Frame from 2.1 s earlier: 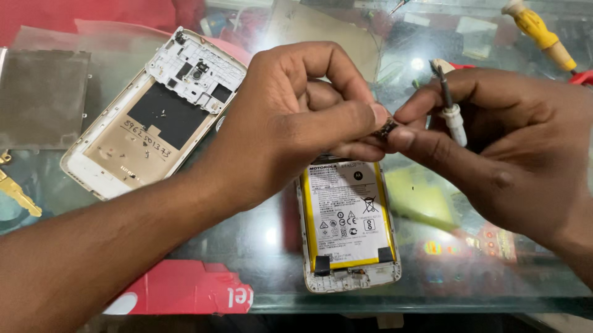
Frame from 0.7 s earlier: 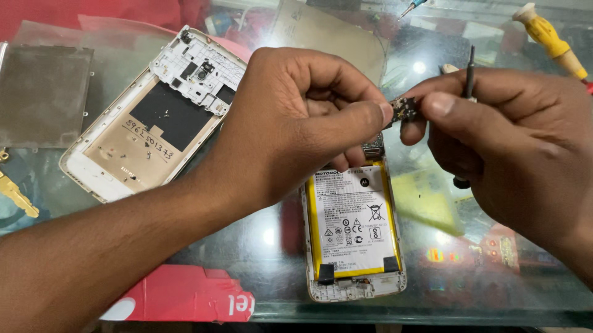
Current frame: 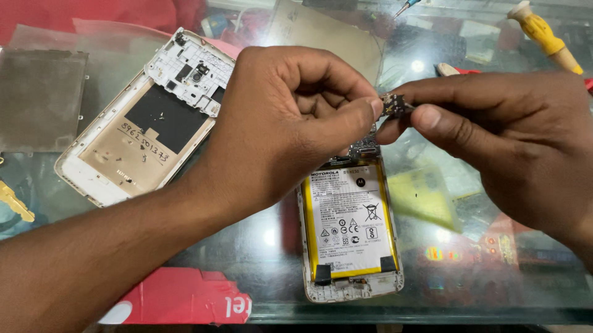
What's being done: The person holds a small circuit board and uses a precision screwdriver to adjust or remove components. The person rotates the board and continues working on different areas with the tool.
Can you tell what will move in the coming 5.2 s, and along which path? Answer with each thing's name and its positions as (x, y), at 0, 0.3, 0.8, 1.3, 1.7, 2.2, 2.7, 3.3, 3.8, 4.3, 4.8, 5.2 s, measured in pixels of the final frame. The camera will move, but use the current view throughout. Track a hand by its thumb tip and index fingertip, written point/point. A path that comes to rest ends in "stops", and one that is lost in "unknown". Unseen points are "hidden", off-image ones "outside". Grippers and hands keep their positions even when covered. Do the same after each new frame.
small black circuit board: (389, 105) (410, 110) (401, 114) (400, 121) (410, 123) (415, 119) (420, 122) (419, 124) (420, 126) (446, 110) (446, 115) (446, 117)
left hand: (376, 105)/(375, 112) (403, 114)/(400, 119) (394, 123)/(391, 126) (391, 132)/(386, 136) (401, 134)/(396, 139) (404, 132)/(401, 136) (409, 130)/(409, 134) (411, 135)/(406, 139) (412, 132)/(410, 134) (439, 117)/(444, 110) (429, 127)/(441, 118) (430, 128)/(437, 119)
right hand: (418, 112)/(393, 101) (424, 122)/(405, 103) (414, 122)/(397, 113) (411, 130)/(399, 133) (417, 130)/(410, 139) (428, 130)/(410, 134) (433, 129)/(417, 130) (428, 131)/(419, 137) (433, 130)/(423, 140) (452, 122)/(453, 105) (443, 120)/(448, 103) (443, 123)/(443, 102)

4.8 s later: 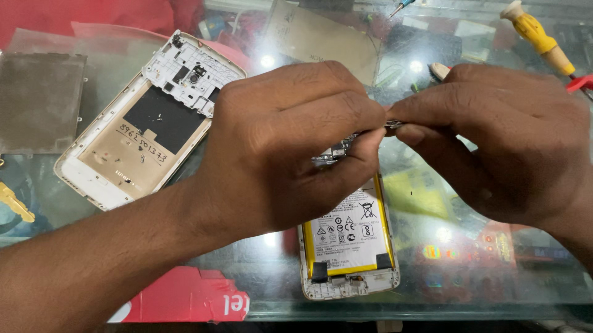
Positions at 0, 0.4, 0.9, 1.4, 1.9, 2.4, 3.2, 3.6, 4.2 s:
small black circuit board: (389, 124) (391, 126) (379, 133) (384, 136) (373, 146) (361, 157) (381, 145) (393, 148) (375, 128)
left hand: (366, 136)/(373, 128) (371, 137)/(374, 129) (359, 145)/(358, 138) (365, 145)/(369, 137) (348, 164)/(339, 160) (328, 164)/(331, 162) (347, 153)/(354, 148) (373, 148)/(378, 143) (382, 144)/(386, 123)
right hand: (395, 127)/(397, 111) (395, 131)/(392, 110) (384, 140)/(383, 124) (387, 147)/(391, 126) (377, 157)/(380, 145) (372, 159)/(372, 145) (405, 143)/(392, 103) (397, 144)/(393, 111) (398, 135)/(393, 100)

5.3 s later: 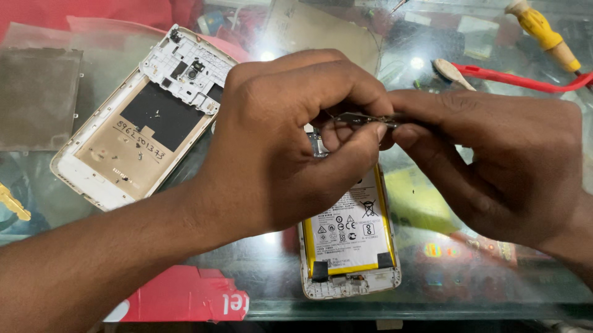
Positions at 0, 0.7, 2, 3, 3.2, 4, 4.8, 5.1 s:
small black circuit board: (368, 119) (366, 118) (370, 120) (373, 122) (369, 120) (384, 91) (360, 89) (373, 99)
white precision screwdriver: hidden (463, 143) hidden hidden hidden hidden hidden (479, 98)
left hand: (377, 130)/(379, 115) (378, 128)/(380, 114) (390, 131)/(388, 114) (393, 131)/(394, 114) (396, 124)/(392, 111) (394, 100)/(393, 82) (370, 103)/(376, 72) (387, 116)/(392, 90)
right hand: (401, 128)/(386, 95) (403, 131)/(399, 109) (395, 127)/(397, 113) (409, 124)/(408, 125) (411, 123)/(409, 126) (397, 109)/(414, 89) (388, 80)/(403, 64) (405, 94)/(415, 77)

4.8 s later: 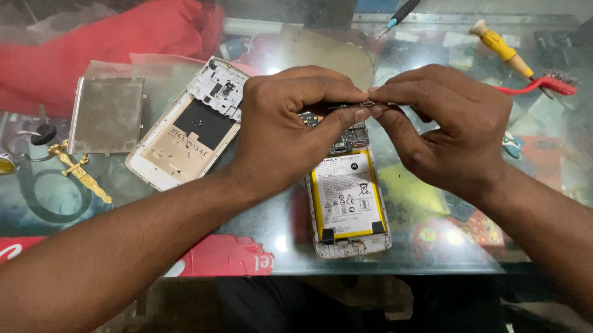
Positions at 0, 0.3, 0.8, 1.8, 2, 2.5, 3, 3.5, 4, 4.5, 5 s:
small black circuit board: (357, 105) (365, 109) (378, 112) (372, 114) (373, 116) (370, 118) (368, 112) (364, 109) (365, 111) stops
white precision screwdriver: hidden (419, 107) (431, 113) (419, 115) (424, 115) (421, 117) (439, 107) (458, 96) (479, 121) (470, 144) (466, 143)
left hand: (362, 112)/(364, 96) (372, 118)/(373, 104) (382, 121)/(390, 103) (378, 118)/(381, 107) (383, 119)/(383, 105) (382, 121)/(378, 114) (374, 113)/(374, 107) (370, 109)/(373, 102) (369, 112)/(373, 103) (371, 114)/(373, 104) (369, 116)/(373, 109)
right hand: (372, 100)/(378, 92) (382, 106)/(385, 98) (392, 117)/(400, 105) (384, 118)/(392, 100) (385, 118)/(394, 99) (386, 120)/(394, 102) (417, 104)/(413, 91) (451, 109)/(473, 69) (429, 117)/(419, 105) (425, 133)/(432, 118) (410, 132)/(422, 118)

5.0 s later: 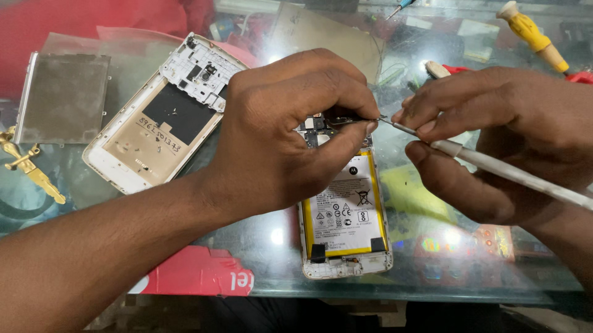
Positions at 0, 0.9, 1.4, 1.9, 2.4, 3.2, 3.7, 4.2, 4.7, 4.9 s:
small black circuit board: (357, 120) (366, 124) (369, 134) (371, 139) (364, 123) (365, 123) (365, 122) (363, 125) (359, 131) (358, 120)
white precision screwdriver: (496, 166) (507, 148) (511, 135) (513, 127) (511, 142) (508, 145) (510, 143) (510, 141) (510, 157) (507, 152)
left hand: (361, 122)/(366, 113) (372, 129)/(371, 117) (373, 133)/(376, 132) (380, 144)/(376, 140) (369, 136)/(374, 122) (376, 135)/(374, 123) (376, 137)/(381, 121) (380, 145)/(378, 128) (381, 146)/(381, 128) (381, 138)/(381, 119)
right hand: (417, 145)/(434, 128) (410, 136)/(430, 131) (421, 143)/(438, 144) (422, 147)/(437, 145) (424, 135)/(443, 131) (412, 137)/(439, 135) (413, 136)/(441, 134) (414, 137)/(440, 132) (413, 144)/(442, 138) (413, 137)/(442, 129)

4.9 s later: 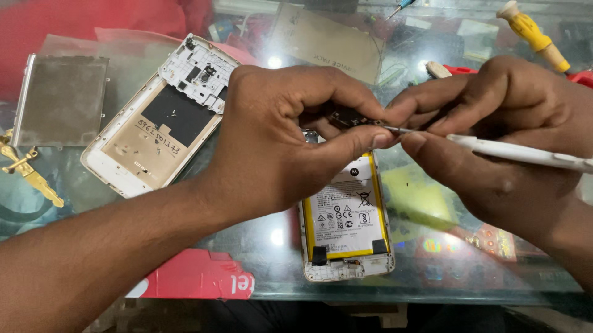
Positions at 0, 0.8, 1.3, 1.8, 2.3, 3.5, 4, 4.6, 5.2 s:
small black circuit board: (360, 120) (361, 114) (360, 111) (360, 124) (374, 121) (384, 124) (377, 137) (376, 120) (376, 122)
white precision screwdriver: (511, 152) (512, 157) (508, 159) (490, 128) (504, 169) (507, 164) (494, 197) (509, 162) (487, 109)
left hand: (383, 139)/(383, 120) (369, 130)/(379, 111) (372, 128)/(376, 114) (374, 132)/(378, 126) (381, 133)/(377, 119) (372, 126)/(377, 108) (370, 137)/(364, 134) (376, 143)/(357, 118) (384, 141)/(372, 113)
right hand: (415, 138)/(445, 130) (420, 138)/(447, 129) (424, 137)/(454, 123) (505, 100)/(437, 87) (407, 122)/(405, 123) (413, 111)/(415, 118) (389, 141)/(407, 137) (416, 113)/(420, 121) (469, 110)/(439, 96)

